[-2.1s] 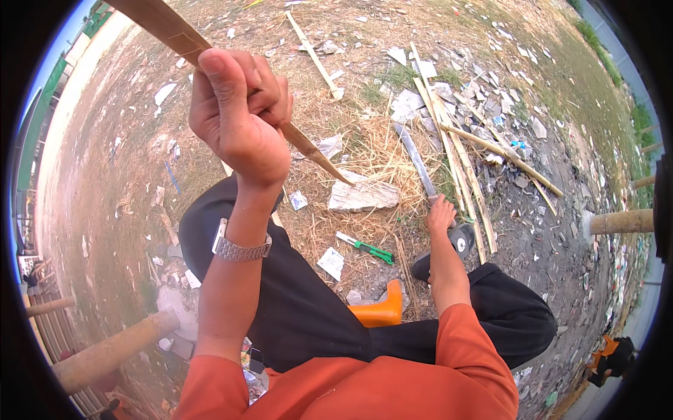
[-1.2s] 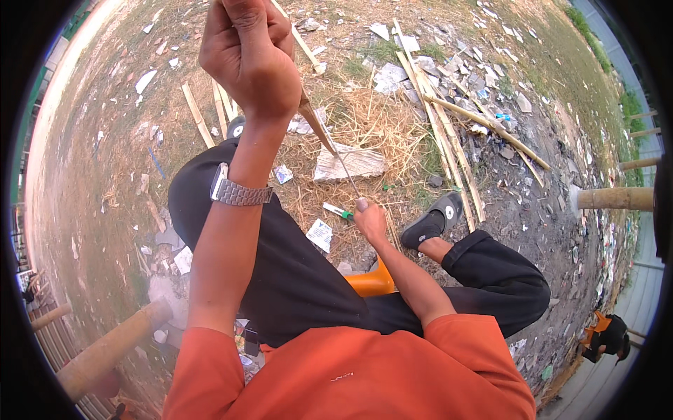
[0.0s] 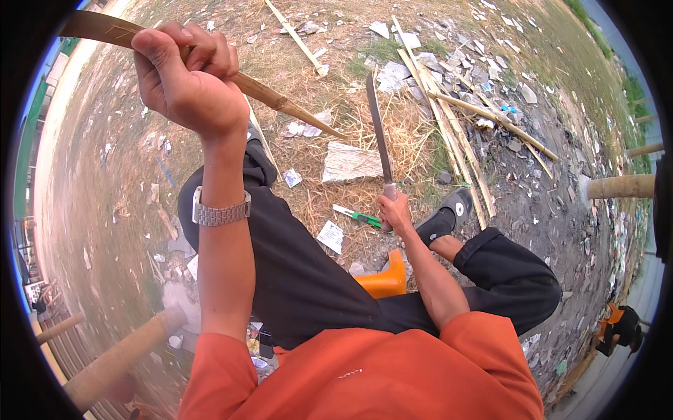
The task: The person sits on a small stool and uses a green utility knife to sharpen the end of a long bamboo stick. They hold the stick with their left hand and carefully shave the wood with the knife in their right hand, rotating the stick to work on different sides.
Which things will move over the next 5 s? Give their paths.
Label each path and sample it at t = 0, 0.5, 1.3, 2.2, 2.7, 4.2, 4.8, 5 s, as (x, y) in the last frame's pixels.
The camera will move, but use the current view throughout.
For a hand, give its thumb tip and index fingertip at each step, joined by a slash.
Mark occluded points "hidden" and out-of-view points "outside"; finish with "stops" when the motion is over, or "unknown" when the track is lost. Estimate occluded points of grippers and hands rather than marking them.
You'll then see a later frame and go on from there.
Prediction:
long split bamboo stick: (233, 78) (271, 74) (266, 88) (278, 98) (288, 95) (288, 99) (292, 95) (270, 92)
machete with brown handle: (383, 155) (411, 154) (416, 159) stops
green utility knife: (361, 217) (361, 217) (382, 181) (331, 163) (332, 157) (349, 168) (357, 168) (375, 176)
left hand: (142, 34)/(196, 40) (204, 15)/(248, 30) (180, 32)/(235, 39) (178, 49)/(230, 63) (191, 41)/(240, 66) (187, 45)/(239, 61) (192, 39)/(236, 68) (183, 49)/(230, 64)
right hand: (377, 198)/(383, 200) (403, 192)/(409, 181) (383, 167)/(371, 180) (328, 173)/(337, 168) (330, 173)/(338, 170) (341, 174)/(347, 173) (352, 177)/(356, 172) (373, 180)/(376, 170)

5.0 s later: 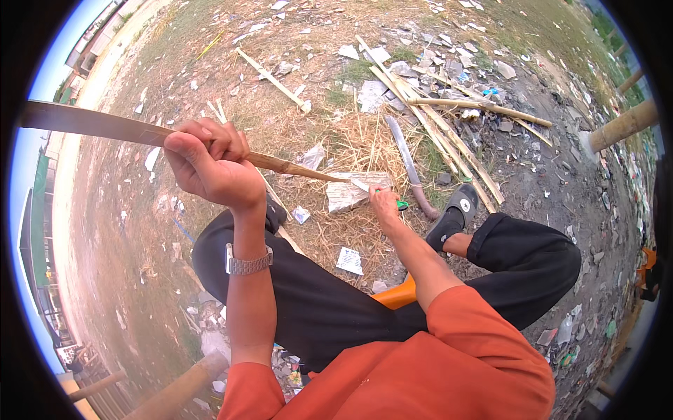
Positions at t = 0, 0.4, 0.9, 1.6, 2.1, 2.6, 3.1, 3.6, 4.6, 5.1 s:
long split bamboo stick: (242, 155) (258, 176) (225, 182) (175, 185) (177, 185) (190, 183) (195, 170) (197, 170) (227, 204) (235, 194)
green utility knife: (379, 195) (353, 173) (330, 195) (345, 190) (347, 197) (343, 196) (342, 186) (363, 200) (320, 202) (321, 200)
left hand: (167, 139)/(207, 140) (176, 136)/(223, 136) (174, 148)/(219, 149) (176, 141)/(219, 141) (170, 136)/(214, 136) (169, 142)/(212, 138) (161, 141)/(203, 136) (160, 143)/(201, 137) (162, 189)/(211, 178) (162, 186)/(210, 176)
right hand: (378, 199)/(379, 189) (348, 180)/(355, 183) (329, 202)/(337, 202) (341, 193)/(347, 192) (341, 199)/(348, 200) (340, 201)/(347, 201) (342, 190)/(349, 190) (358, 187)/(357, 198) (316, 208)/(326, 207) (321, 208)/(329, 208)

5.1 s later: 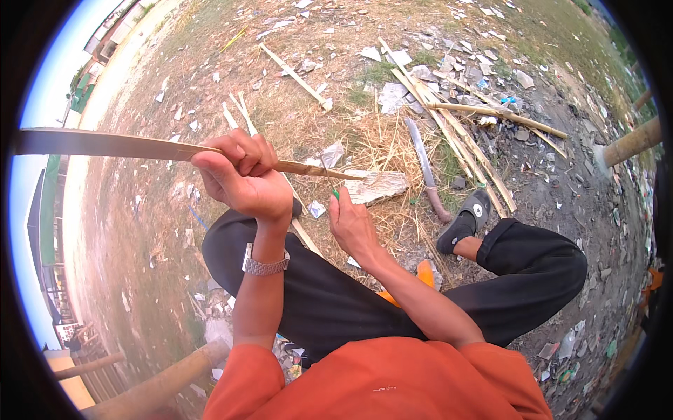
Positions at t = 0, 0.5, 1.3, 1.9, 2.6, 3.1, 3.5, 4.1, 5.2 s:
long split bamboo stick: (265, 164) (259, 163) (265, 161) (265, 153) (237, 149) (224, 126) (259, 165) (259, 165) hidden
long split bamboo stick: (423, 101) (423, 101) (423, 101) (423, 101) (423, 101) (423, 101) (423, 101) (423, 101) (361, 61)
green utility knife: (336, 194) (339, 188) (372, 195) (377, 185) (380, 178) (348, 204) (328, 190) (456, 162) (417, 193)
left hand: (188, 163)/(234, 158) (184, 157)/(230, 152) (187, 153)/(234, 148) (190, 136)/(230, 147) (150, 140)/(181, 138) (170, 74)/(156, 97) (172, 72)/(166, 72) (291, 126)/(289, 133) (250, 46)/(258, 45)
right hand: (336, 202)/(343, 202) (337, 194)/(344, 196) (369, 198)/(374, 199) (372, 187)/(377, 190) (378, 180)/(384, 174) (340, 208)/(349, 207) (324, 192)/(327, 187) (457, 167)/(460, 165) (392, 195)/(400, 201)

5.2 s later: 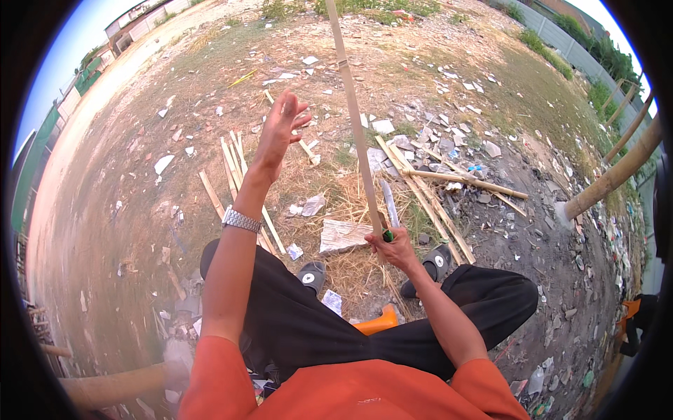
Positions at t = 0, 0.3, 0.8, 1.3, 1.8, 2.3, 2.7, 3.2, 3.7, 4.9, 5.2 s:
long split bamboo stick: (356, 126) (281, 129) (239, 152) (272, 166) (283, 194) (282, 209) (269, 202) (277, 211) (276, 213) (289, 207) (295, 215)
green utility knife: (388, 236) (382, 259) (404, 226) (360, 243) (341, 236) (332, 241) (323, 230) (330, 234) (323, 235) (345, 237) (346, 240)
left hand: (294, 99)/(289, 97) (239, 83)/(203, 103) (200, 91)/(217, 97) (277, 134)/(293, 143) (267, 173)/(300, 164) (247, 196)/(283, 207) (224, 181)/(265, 196) (234, 198)/(270, 212) (236, 193)/(268, 212) (302, 189)/(304, 212) (294, 196)/(300, 217)
right hand: (368, 236)/(373, 243) (366, 264)/(370, 264) (393, 225)/(398, 217) (362, 236)/(347, 237) (338, 239)/(340, 241) (330, 246)/(334, 246) (321, 236)/(327, 236) (325, 238)/(331, 239) (325, 240)/(331, 240) (343, 238)/(346, 239) (344, 241)/(349, 242)

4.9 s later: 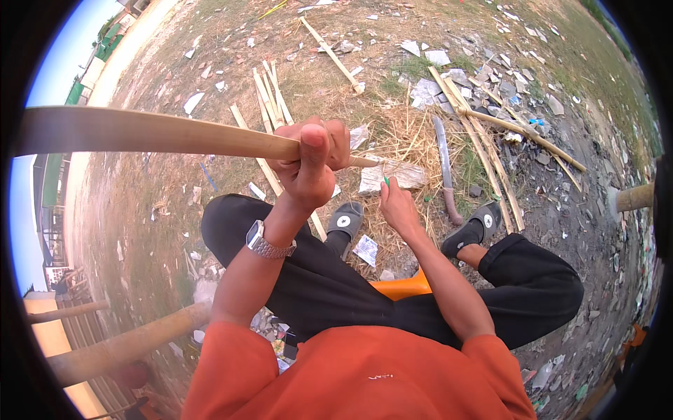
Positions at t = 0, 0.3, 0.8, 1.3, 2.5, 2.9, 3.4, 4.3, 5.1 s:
long split bamboo stick: (310, 151) (323, 161) (322, 149) (298, 123) (302, 157) (315, 152) stops
green utility knife: (387, 182) (388, 184) (389, 184) (383, 215) (362, 187) (357, 180) (354, 181) (363, 182) (360, 179)
left hand: (312, 135)/(324, 164) (300, 148)/(318, 171) (267, 133)/(303, 153) (229, 89)/(267, 120) (234, 136)/(277, 158) (245, 134)/(288, 157) (237, 135)/(282, 157) (240, 139)/(284, 160) (244, 130)/(284, 157)
right hand: (384, 182)/(388, 184) (385, 185)/(391, 187) (386, 185)/(391, 188) (384, 196)/(379, 206) (355, 189)/(362, 191) (352, 187)/(360, 188) (351, 188)/(360, 189) (358, 187)/(366, 189) (355, 186)/(363, 184)

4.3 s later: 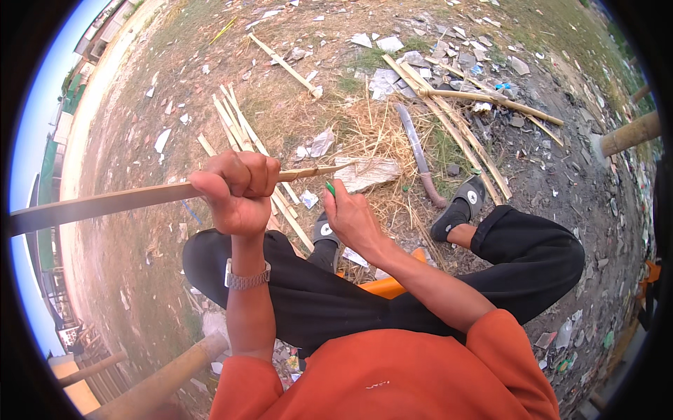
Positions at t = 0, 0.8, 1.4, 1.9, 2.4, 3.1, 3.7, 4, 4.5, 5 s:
long split bamboo stick: (258, 180) (257, 180) (256, 179) (263, 179) (267, 175) (255, 183) (255, 193) (244, 178) (259, 181) (262, 181)
green utility knife: (330, 189) (327, 187) (342, 185) (353, 181) (370, 181) (326, 188) (321, 192) (369, 203) (329, 188) (322, 186)
left hand: (182, 185)/(234, 191) (186, 174)/(233, 188) (187, 176)/(237, 188) (191, 179)/(240, 188) (194, 185)/(244, 192) (182, 182)/(232, 193) (191, 196)/(237, 204) (183, 167)/(227, 181) (191, 180)/(240, 191) unknown
right hand: (325, 195)/(335, 196) (323, 194)/(331, 191) (339, 189)/(346, 190) (353, 187)/(360, 187) (368, 182)/(375, 181) (324, 201)/(333, 196) (321, 206)/(331, 198) (360, 204)/(367, 199) (327, 199)/(336, 197) (318, 200)/(329, 196)

